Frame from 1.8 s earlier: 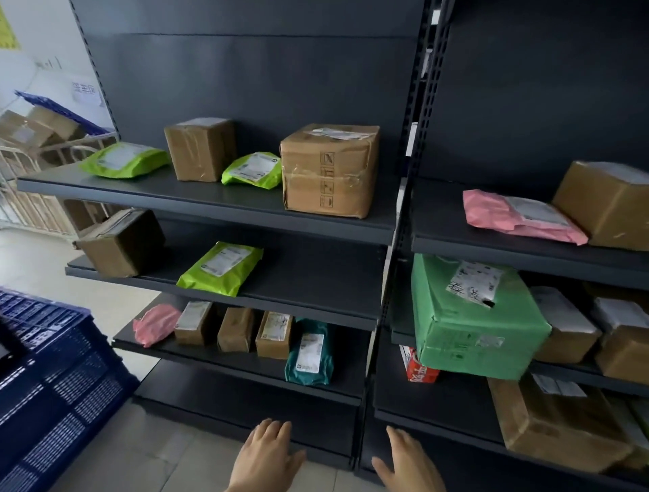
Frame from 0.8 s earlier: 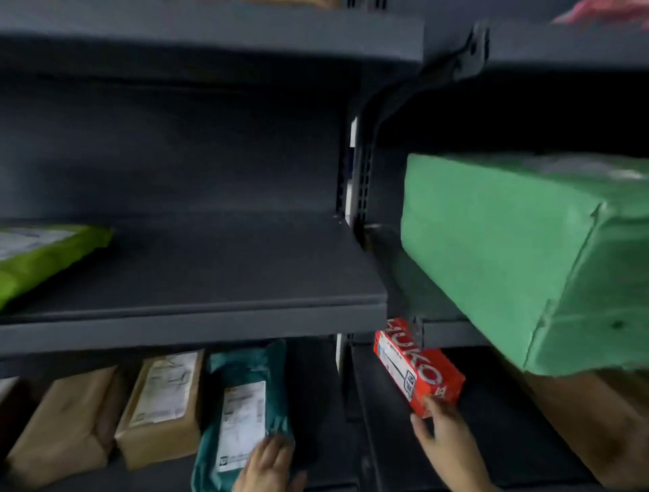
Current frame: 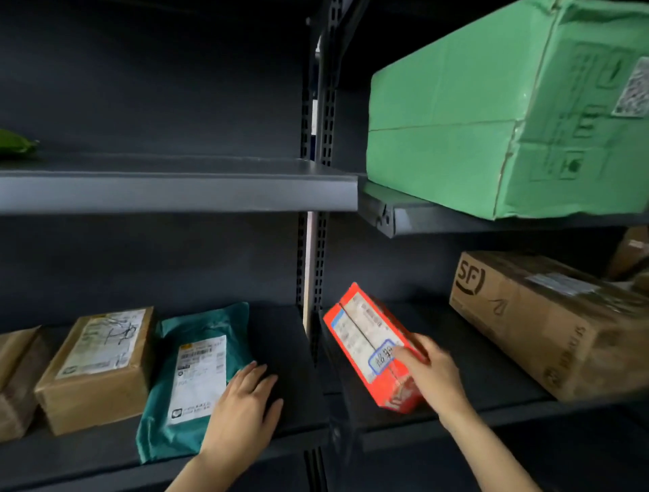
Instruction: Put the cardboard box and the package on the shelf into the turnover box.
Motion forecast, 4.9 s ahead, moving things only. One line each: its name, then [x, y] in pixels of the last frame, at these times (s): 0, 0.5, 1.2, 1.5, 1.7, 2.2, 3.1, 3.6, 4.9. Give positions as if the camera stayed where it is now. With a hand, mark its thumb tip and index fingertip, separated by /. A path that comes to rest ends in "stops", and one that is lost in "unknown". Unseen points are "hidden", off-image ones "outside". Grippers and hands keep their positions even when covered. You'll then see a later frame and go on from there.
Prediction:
red-orange cardboard box: [374, 347] [365, 355] [116, 366] [31, 410] [5, 425] outside outside outside outside
teal mailer package: [198, 377] [198, 377] [206, 379] [212, 373] [210, 377] stops
brown box with scribbled label: [99, 367] [99, 367] [99, 367] [99, 367] [99, 367] [111, 357] [175, 353] [197, 354] [197, 354]
narrow brown cardboard box: [18, 380] [18, 380] [18, 380] [18, 380] [18, 380] [18, 380] [18, 380] [18, 380] outside
left hand: [278, 407]/[273, 401] [264, 418]/[256, 411] [70, 447]/[79, 362] outside/[7, 396] outside outside outside outside outside
right hand: [391, 351]/[399, 340] [387, 360]/[386, 359] [181, 404]/[199, 367] [194, 413]/[199, 377] [191, 410]/[198, 374] [22, 405]/[66, 355] [69, 447]/[103, 398] outside outside

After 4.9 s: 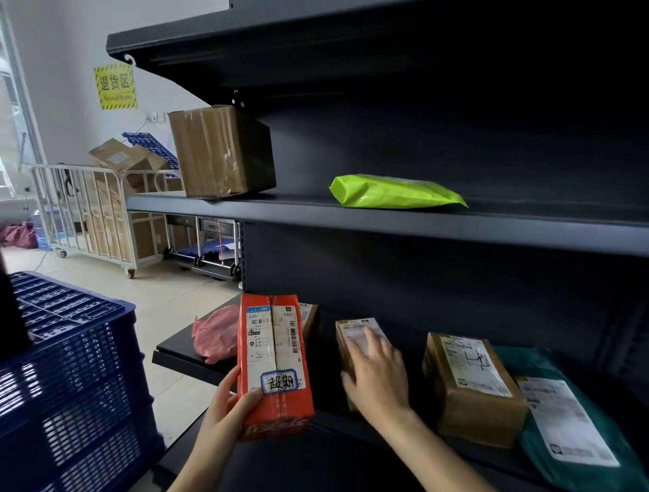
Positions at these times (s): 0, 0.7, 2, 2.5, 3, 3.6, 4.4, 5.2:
red-orange cardboard box: [274, 363] [268, 364] [202, 371] [179, 374] [148, 391] [151, 388] [146, 396] [165, 369]
small pink mailer package: [217, 333] [217, 333] [217, 333] [217, 333] [232, 325] [235, 323] [230, 350] [224, 339]
narrow brown cardboard box: [363, 355] [376, 358] [383, 356] stops
small brown box with white label: [307, 320] [307, 320] [317, 339] [327, 345] stops
left hand: [267, 404]/[253, 358] [259, 402]/[245, 361] [197, 405]/[183, 373] [167, 397]/[155, 380] [151, 413]/[120, 401] [139, 415]/[116, 400] [134, 423]/[110, 406] [153, 395]/[139, 381]
right hand: [338, 365]/[348, 327] [352, 374]/[376, 338] [302, 388]/[294, 354] [261, 356]/[261, 323] [211, 352]/[219, 326] [251, 340]/[250, 343] [216, 385]/[198, 339] [248, 334]/[253, 320]

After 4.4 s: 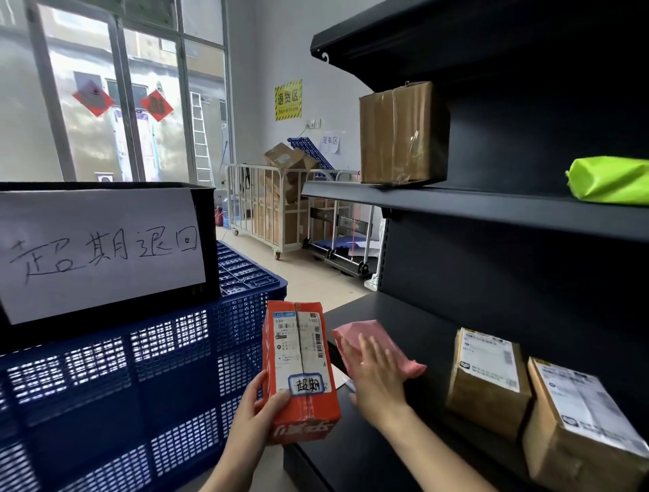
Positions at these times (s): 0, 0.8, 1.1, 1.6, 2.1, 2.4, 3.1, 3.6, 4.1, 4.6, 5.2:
red-orange cardboard box: [300, 368] [317, 349] [320, 351] [229, 259] outside outside outside outside outside [22, 112] [68, 165]
small pink mailer package: [375, 348] [377, 333] [385, 336] [282, 90] hidden hidden hidden outside outside [54, 15] [124, 138]
left hand: [291, 390]/[272, 366] [307, 370]/[295, 352] [308, 371]/[300, 352] [202, 259]/[205, 282] outside unknown
right hand: [356, 380]/[346, 327] [401, 337]/[407, 323] [407, 352]/[406, 329] [341, 276]/[340, 252] outside outside outside outside [120, 9]/[113, 7] [134, 114]/[137, 120] [168, 198]/[166, 200]

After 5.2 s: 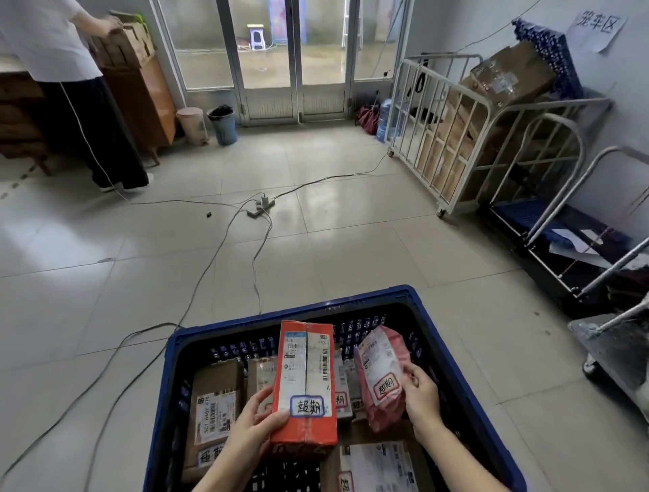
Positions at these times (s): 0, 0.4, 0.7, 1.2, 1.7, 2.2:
red-orange cardboard box: [305, 385] [310, 374] [316, 374] [344, 421] [382, 471] [389, 472]
small pink mailer package: [382, 376] [366, 369] stops
left hand: [302, 421]/[280, 388] [306, 414]/[286, 379] [310, 411]/[296, 381] [319, 420]/[320, 394] [359, 450]/[359, 445] [366, 441]/[360, 431]
right hand: [402, 375]/[395, 365] [385, 385]/[380, 382] [387, 371]/[388, 362] [370, 383]/[370, 369] [413, 461]/[419, 417] [414, 464]/[420, 417]

